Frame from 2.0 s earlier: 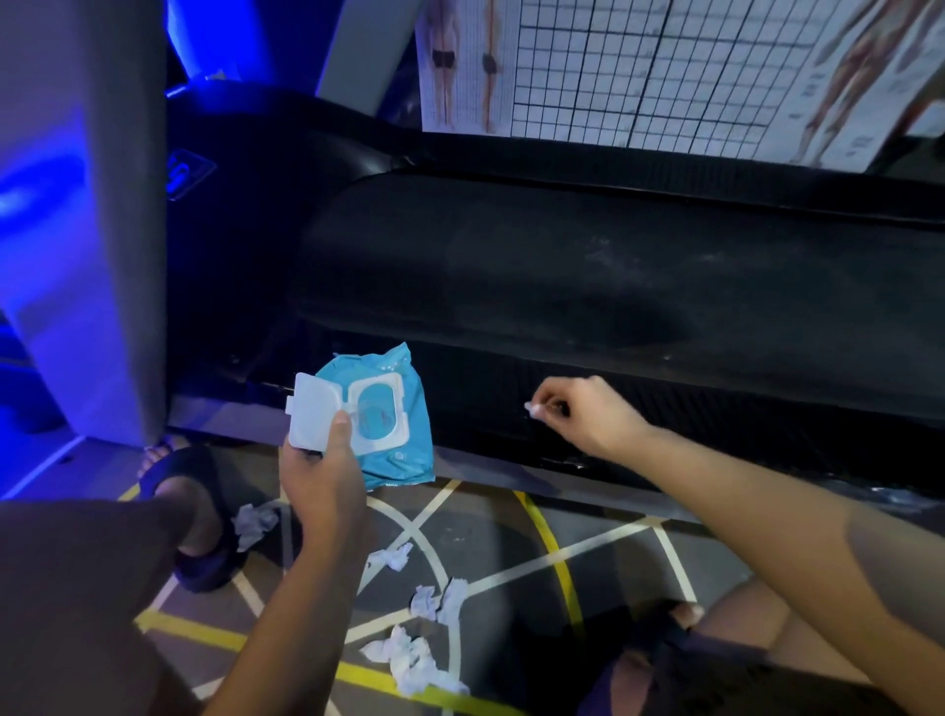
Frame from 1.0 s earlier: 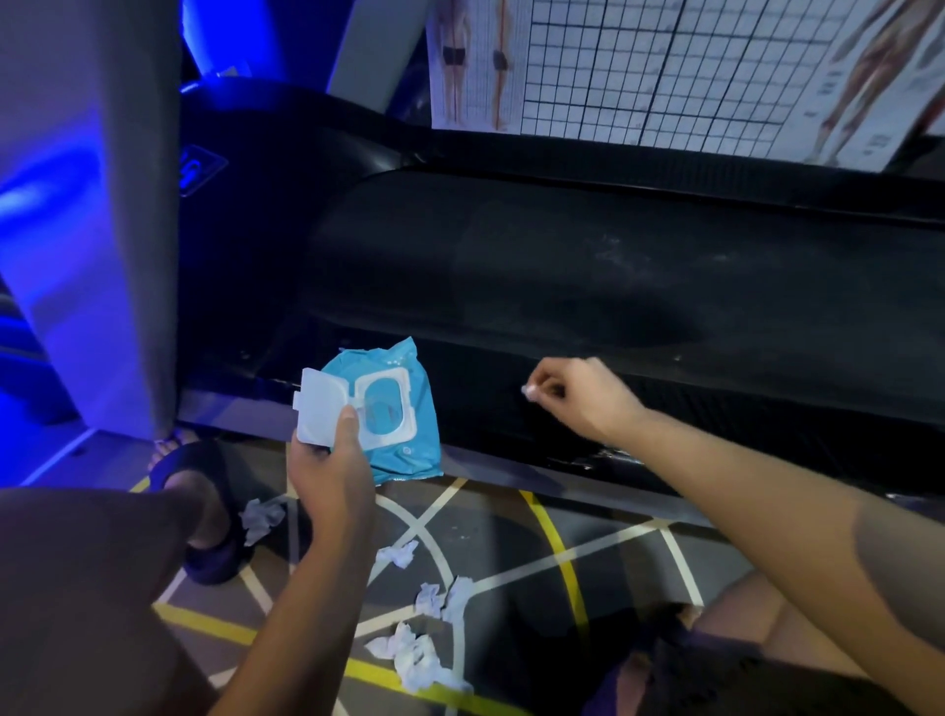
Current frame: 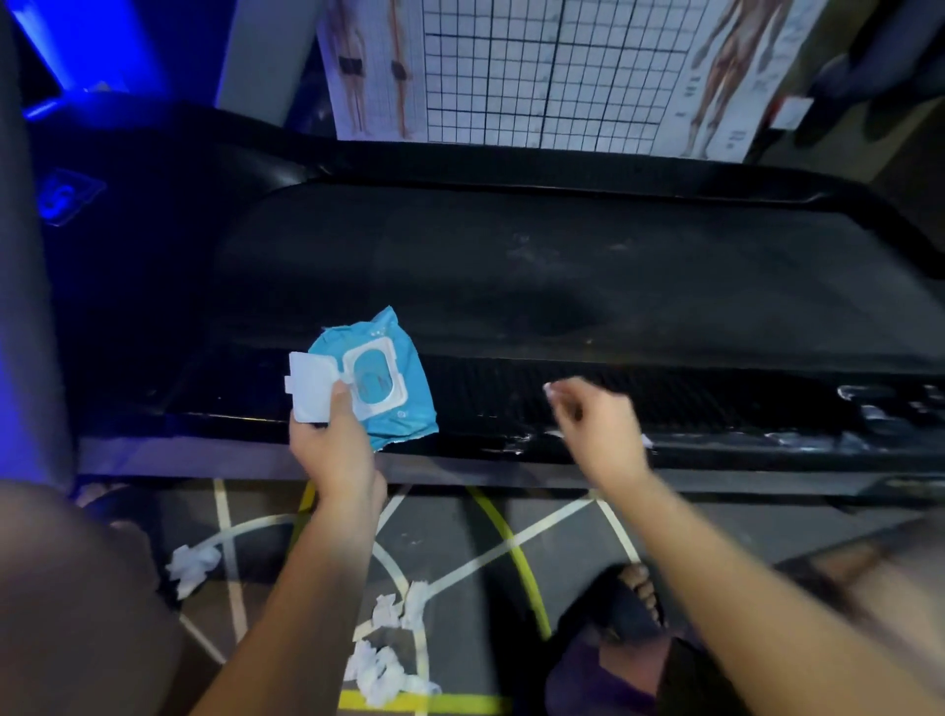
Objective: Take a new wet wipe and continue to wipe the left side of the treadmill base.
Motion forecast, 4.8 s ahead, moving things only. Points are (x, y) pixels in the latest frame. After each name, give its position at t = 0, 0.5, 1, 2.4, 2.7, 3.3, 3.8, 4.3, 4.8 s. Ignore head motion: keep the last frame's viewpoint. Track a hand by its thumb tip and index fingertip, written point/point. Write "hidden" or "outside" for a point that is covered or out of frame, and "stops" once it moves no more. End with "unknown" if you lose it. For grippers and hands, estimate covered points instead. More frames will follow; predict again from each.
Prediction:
blue wet wipe pack with white flip lid: (372, 379) (314, 419) (345, 405) (368, 408) (377, 402) (398, 410) (425, 401) (440, 395) (448, 399)
crumpled white wet wipe: (551, 391) (477, 457) (535, 437) (544, 418) (599, 424) (562, 419) (653, 425) (571, 428) (635, 431)
left hand: (340, 381)/(322, 376) (276, 428)/(252, 429) (310, 414)/(286, 406) (333, 417)/(314, 409) (344, 412)/(326, 403) (370, 423)/(350, 409) (407, 411)/(390, 396) (443, 415)/(432, 395) (441, 414)/(437, 394)
right hand: (557, 393)/(555, 393) (490, 476)/(478, 460) (538, 461)/(534, 448) (551, 469)/(541, 428) (600, 460)/(596, 437) (562, 461)/(555, 429) (667, 431)/(655, 434) (593, 463)/(571, 444) (649, 452)/(637, 441)

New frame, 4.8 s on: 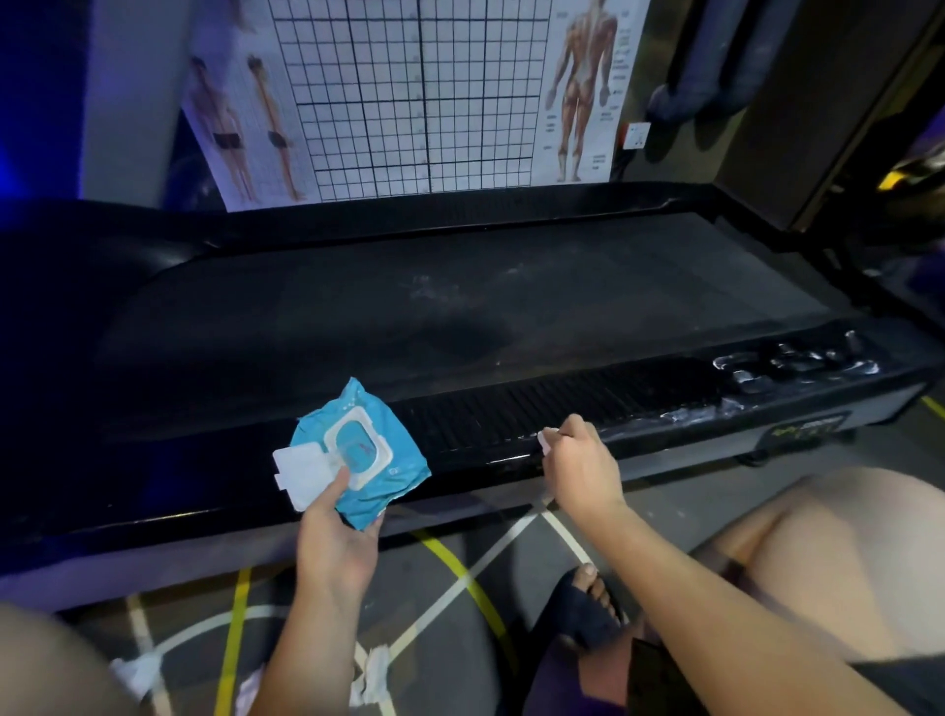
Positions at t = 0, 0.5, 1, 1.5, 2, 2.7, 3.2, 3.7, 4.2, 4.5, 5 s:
blue wet wipe pack with white flip lid: (359, 450) (356, 450) (360, 447) (361, 452) (347, 456) stops
crumpled white wet wipe: (546, 440) (528, 447) (547, 436) (521, 446) (535, 428) (549, 427) (545, 435) (524, 438) (518, 460) (560, 458) (501, 459)
left hand: (352, 467)/(347, 448) (351, 469)/(342, 450) (354, 468)/(341, 449) (353, 471)/(344, 452) (338, 476)/(330, 457) (339, 473)/(331, 455) (339, 473)/(332, 455) (328, 479)/(320, 458) (342, 472)/(333, 454) (331, 472)/(321, 453) (336, 476)/(328, 457)
right hand: (561, 457)/(551, 448) (551, 489)/(522, 461) (554, 452)/(551, 432) (538, 487)/(527, 464) (541, 453)/(534, 451) (553, 447)/(550, 452) (554, 441)/(547, 439) (532, 455)/(535, 455) (536, 493)/(520, 480) (572, 489)/(560, 472) (514, 502)/(499, 480)

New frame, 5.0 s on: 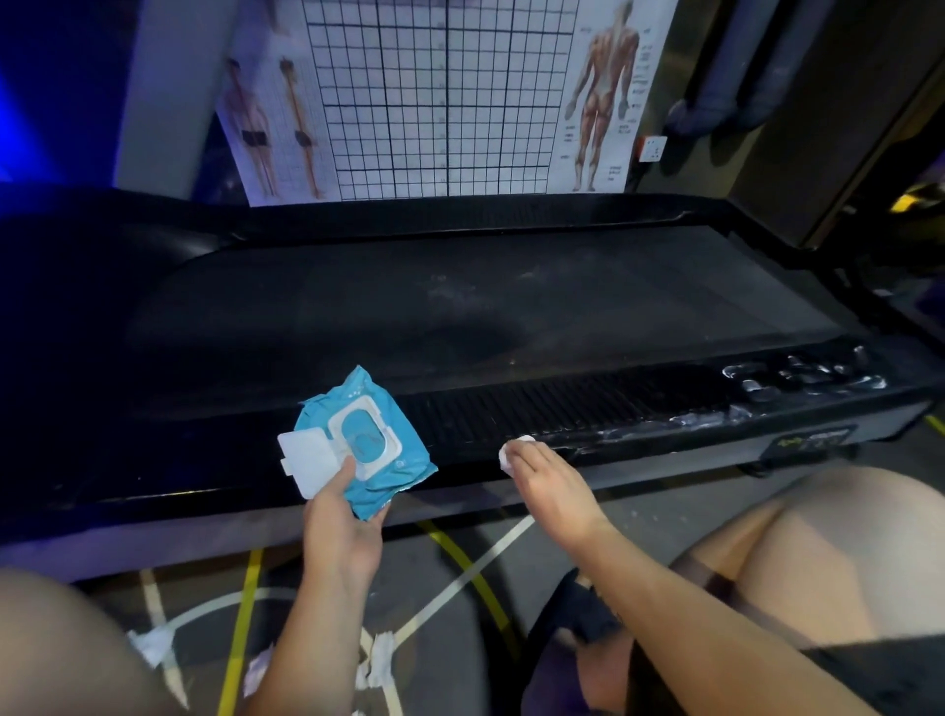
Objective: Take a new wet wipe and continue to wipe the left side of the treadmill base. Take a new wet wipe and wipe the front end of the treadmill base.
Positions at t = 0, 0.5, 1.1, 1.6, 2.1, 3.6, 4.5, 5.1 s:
blue wet wipe pack with white flip lid: (365, 440) (368, 441) (446, 378) (499, 332) (520, 319) (505, 349) (571, 330) (593, 314)
crumpled white wet wipe: (512, 453) (580, 457) (552, 452) (615, 450) (548, 425) (643, 434) (607, 448) (625, 420)
left hand: (357, 459)/(349, 441) (362, 460)/(354, 443) (437, 399)/(421, 373) (481, 347)/(472, 319) (502, 334)/(495, 313) (493, 359)/(484, 345) (564, 342)/(554, 323) (585, 330)/(579, 312)
right hand: (523, 495)/(509, 473) (602, 476)/(589, 474) (569, 448)/(554, 447) (628, 442)/(622, 433) (536, 452)/(519, 439) (641, 443)/(629, 435) (615, 446)/(609, 441) (622, 446)/(613, 425)

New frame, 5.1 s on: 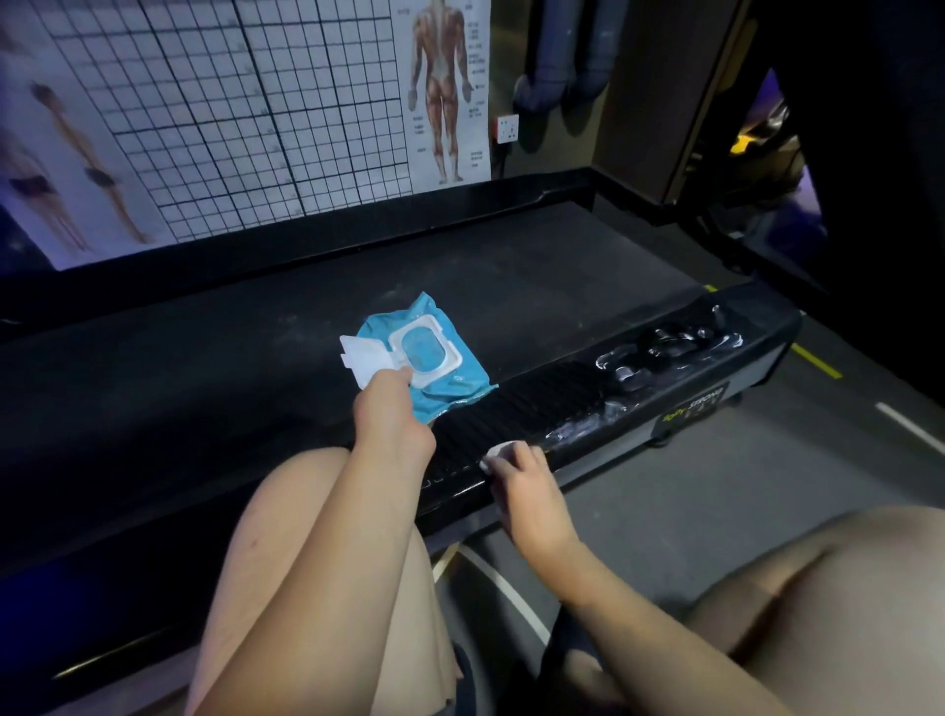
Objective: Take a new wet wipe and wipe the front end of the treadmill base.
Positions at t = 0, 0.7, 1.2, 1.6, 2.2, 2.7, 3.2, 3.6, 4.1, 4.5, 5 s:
blue wet wipe pack with white flip lid: (424, 356) (430, 369) (428, 362) (425, 367) (461, 373) (448, 377) (451, 372) (454, 372) (453, 371) (452, 376) (449, 382)
crumpled white wet wipe: (496, 455) (555, 456) (506, 440) (527, 430) (539, 428) (528, 449) (547, 425) (583, 411) (572, 411) (563, 413) (621, 396)
left hand: (417, 377)/(407, 357) (420, 380)/(412, 366) (417, 375)/(410, 361) (413, 377)/(404, 365) (450, 382)/(447, 368) (438, 386)/(435, 371) (441, 381)/(437, 367) (444, 382)/(441, 366) (443, 381)/(439, 363) (443, 385)/(436, 370) (441, 389)/(430, 370)
right hand: (497, 485)/(485, 463) (575, 469)/(573, 477) (512, 472)/(504, 472) (541, 458)/(522, 452) (548, 454)/(533, 450) (545, 457)/(527, 457) (564, 441)/(540, 440) (596, 431)/(574, 419) (580, 441)/(563, 431) (579, 435)/(561, 424) (631, 423)/(613, 412)

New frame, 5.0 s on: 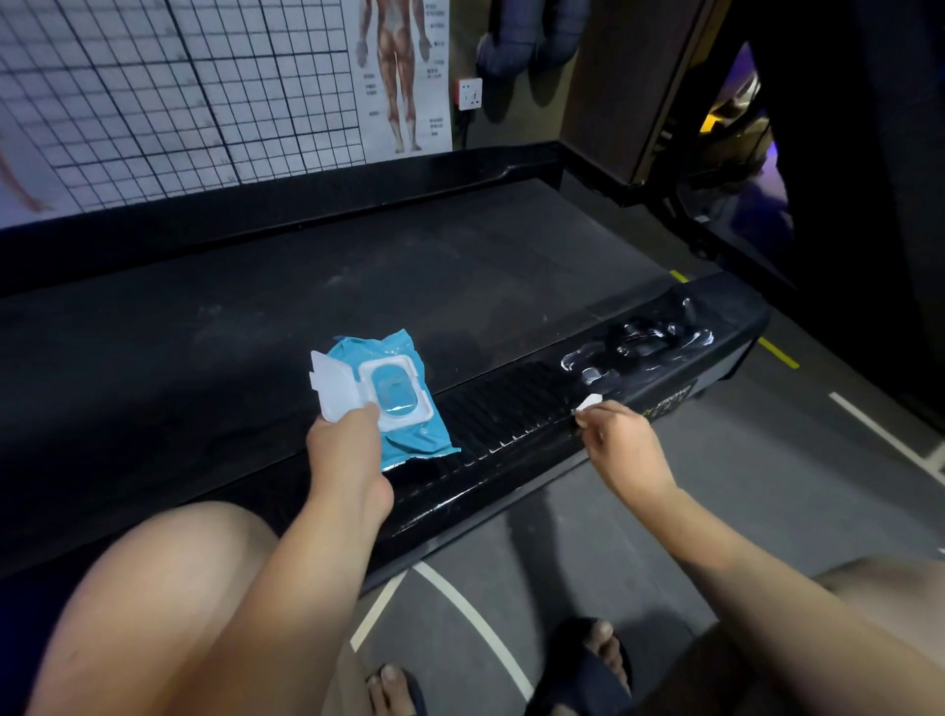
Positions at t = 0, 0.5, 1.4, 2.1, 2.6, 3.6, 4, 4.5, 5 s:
blue wet wipe pack with white flip lid: (390, 399) (387, 388) (390, 394) (388, 403) (407, 401) (413, 401) (424, 391) (424, 400) (416, 399)
crumpled white wet wipe: (588, 404) (480, 442) (491, 426) (507, 417) (508, 432) (507, 431) (495, 420) (552, 411) (530, 424)
left hand: (379, 410)/(367, 384) (374, 404)/(362, 379) (376, 406)/(366, 382) (376, 418)/(372, 393) (391, 412)/(384, 391) (399, 412)/(393, 393) (412, 406)/(405, 384) (414, 411)/(407, 390) (404, 412)/(396, 389)
right hand: (598, 435)/(579, 422) (496, 479)/(466, 461) (496, 439)/(485, 440) (521, 427)/(502, 422) (528, 461)/(512, 464) (541, 452)/(513, 454) (526, 460)/(490, 437) (577, 439)/(554, 422) (555, 456)/(534, 430)

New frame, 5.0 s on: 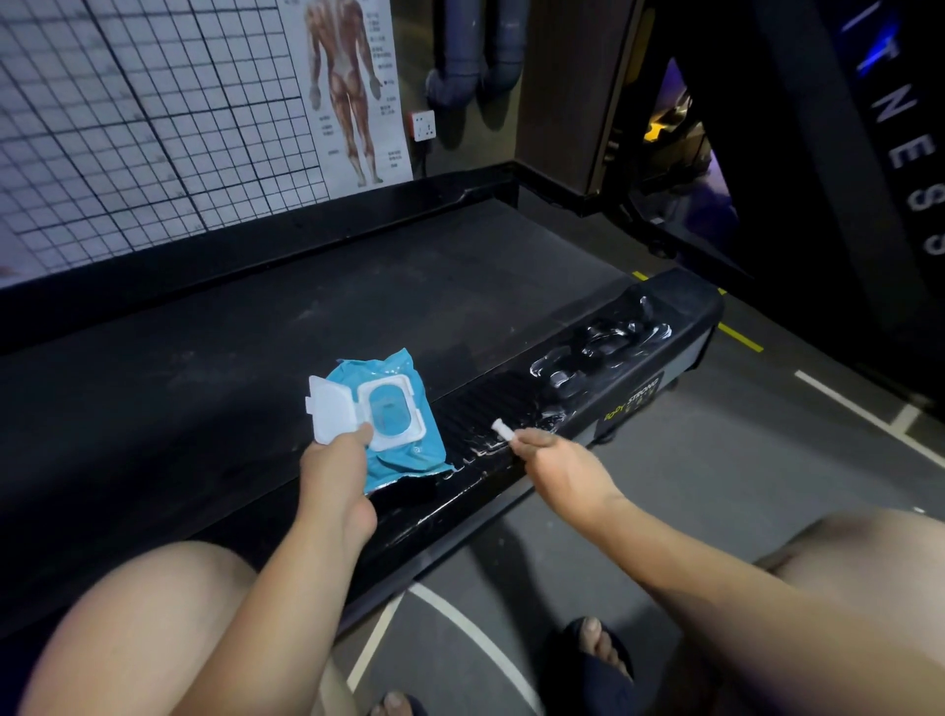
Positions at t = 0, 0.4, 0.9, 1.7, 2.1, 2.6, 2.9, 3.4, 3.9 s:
blue wet wipe pack with white flip lid: (387, 418) (386, 418) (387, 413) (391, 411) (397, 416) (395, 414) (386, 411) (259, 457) outside
crumpled white wet wipe: (503, 431) (512, 407) (552, 408) (552, 403) (514, 413) (531, 413) (508, 424) (420, 491) hidden
left hand: (375, 431)/(367, 411) (375, 429)/(369, 409) (376, 426)/(366, 406) (380, 424)/(371, 405) (383, 428)/(374, 409) (383, 426)/(375, 407) (375, 422)/(367, 403) (246, 484)/(241, 477) outside
right hand: (530, 459)/(508, 437) (531, 431)/(513, 415) (583, 430)/(569, 429) (565, 423)/(558, 423) (542, 436)/(527, 431) (566, 440)/(542, 430) (512, 410)/(498, 411) (425, 474)/(425, 479) outside

